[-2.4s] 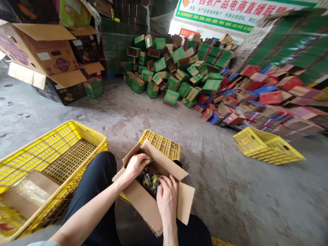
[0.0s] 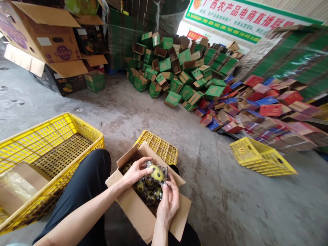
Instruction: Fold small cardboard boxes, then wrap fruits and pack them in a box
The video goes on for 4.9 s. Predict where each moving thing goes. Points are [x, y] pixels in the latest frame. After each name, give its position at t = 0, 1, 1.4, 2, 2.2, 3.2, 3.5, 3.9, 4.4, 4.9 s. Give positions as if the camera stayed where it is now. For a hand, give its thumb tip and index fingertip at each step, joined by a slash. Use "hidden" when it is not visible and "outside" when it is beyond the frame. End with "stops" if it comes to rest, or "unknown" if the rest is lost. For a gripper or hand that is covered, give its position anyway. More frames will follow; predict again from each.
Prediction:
yellow-green fruit in black-dotted wrapper: [158, 174] [161, 180] [159, 178] [160, 177] [159, 177] [155, 177] [157, 178] [155, 178] [153, 184] [152, 184]
left hand: [154, 169]/[154, 159] [153, 168]/[157, 164] [155, 174]/[156, 168] [153, 180]/[157, 165] [154, 182]/[157, 160] [153, 184]/[158, 165] [153, 179]/[153, 155] [153, 183]/[155, 156] [146, 160]/[148, 155] [143, 172]/[142, 169]
right hand: [166, 184]/[165, 183] [168, 186]/[168, 183] [164, 187]/[162, 182] [167, 183]/[172, 177] [165, 184]/[168, 178] [163, 180]/[165, 173] [160, 183]/[169, 174] [157, 182]/[168, 172] [150, 185]/[149, 194] [152, 184]/[150, 193]

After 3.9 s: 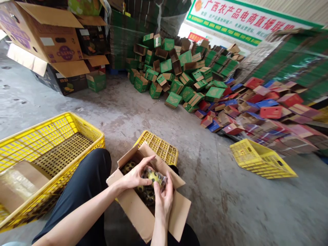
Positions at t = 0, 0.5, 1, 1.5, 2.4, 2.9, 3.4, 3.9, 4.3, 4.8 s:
yellow-green fruit in black-dotted wrapper: [155, 178] [153, 184] [152, 184] [152, 185] hidden hidden hidden hidden hidden hidden
yellow-green fruit in black-dotted wrapper: hidden hidden hidden [143, 169] [156, 175] [154, 175] [155, 177] [155, 176] [155, 177] [157, 180]
left hand: [153, 183]/[155, 156] [146, 160]/[148, 155] [143, 172]/[142, 169] [144, 163]/[144, 165] [153, 164]/[150, 166] [152, 164]/[151, 167] [150, 161]/[150, 169] [153, 172]/[153, 161] [154, 178]/[156, 162] [155, 176]/[156, 170]
right hand: [158, 182]/[168, 172] [150, 185]/[149, 194] [152, 184]/[150, 193] [154, 186]/[152, 192] [167, 185]/[165, 174] [163, 183]/[164, 178] [162, 187]/[162, 184] [162, 184]/[166, 179] [157, 185]/[163, 180] [157, 188]/[157, 189]

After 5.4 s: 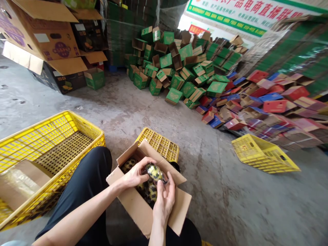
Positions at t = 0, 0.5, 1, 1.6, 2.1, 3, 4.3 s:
left hand: [149, 179]/[156, 163] [156, 174]/[157, 158] [154, 177]/[157, 159] [142, 155]/[146, 154] unknown
right hand: [161, 181]/[168, 173] [161, 182]/[164, 176] [163, 183]/[163, 179] [154, 176]/[155, 170] [151, 175]/[155, 167] [157, 181]/[159, 170] [168, 182]/[167, 181]

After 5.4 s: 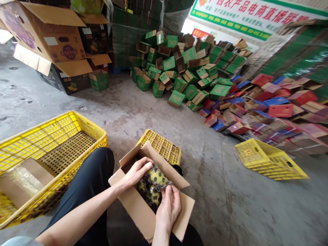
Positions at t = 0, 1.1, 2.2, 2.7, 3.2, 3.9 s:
left hand: [153, 164]/[153, 167] [152, 161]/[156, 169] [155, 185]/[159, 160] [156, 181]/[158, 162] [155, 185]/[159, 165] [154, 183]/[157, 161]

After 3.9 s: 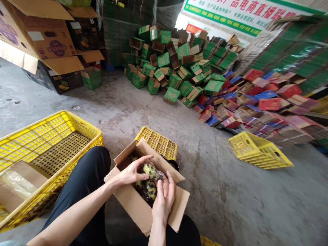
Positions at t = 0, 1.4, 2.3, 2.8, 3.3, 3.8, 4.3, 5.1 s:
yellow-green fruit in black-dotted wrapper: [151, 171] [153, 171] [159, 174] [159, 181] [158, 188] [147, 181] [147, 181] [151, 181]
yellow-green fruit in black-dotted wrapper: hidden hidden hidden hidden [143, 160] [139, 165] [143, 165] [150, 165]
left hand: [150, 178]/[153, 156] [149, 178]/[154, 160] [141, 159]/[147, 153] [135, 168]/[141, 164] [145, 162]/[147, 154] [143, 158]/[149, 155] [143, 172]/[151, 160] [143, 168]/[149, 158]
right hand: [161, 180]/[167, 173] [163, 180]/[169, 171] [170, 179]/[169, 178] unknown

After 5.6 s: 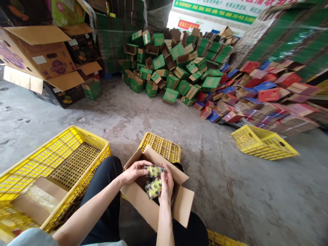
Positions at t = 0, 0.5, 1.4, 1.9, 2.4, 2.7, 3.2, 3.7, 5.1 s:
yellow-green fruit in black-dotted wrapper: [155, 188] [154, 191] [155, 185] [156, 183] [156, 184] [157, 184] [163, 188] [164, 194] [164, 185]
yellow-green fruit in black-dotted wrapper: [154, 172] [152, 177] [144, 163] hidden hidden hidden hidden hidden hidden
yellow-green fruit in black-dotted wrapper: hidden hidden hidden hidden hidden hidden [154, 184] [159, 187] [155, 177]
left hand: [149, 172]/[152, 165] [150, 172]/[156, 169] [141, 170]/[151, 158] [142, 176]/[148, 164] unknown
right hand: [163, 172]/[163, 165] [162, 174]/[159, 169] [153, 180]/[154, 176] [153, 185]/[152, 182] [155, 184]/[154, 183] [155, 185]/[153, 183] [163, 185]/[161, 185] [174, 186]/[168, 183] [164, 184]/[172, 174]

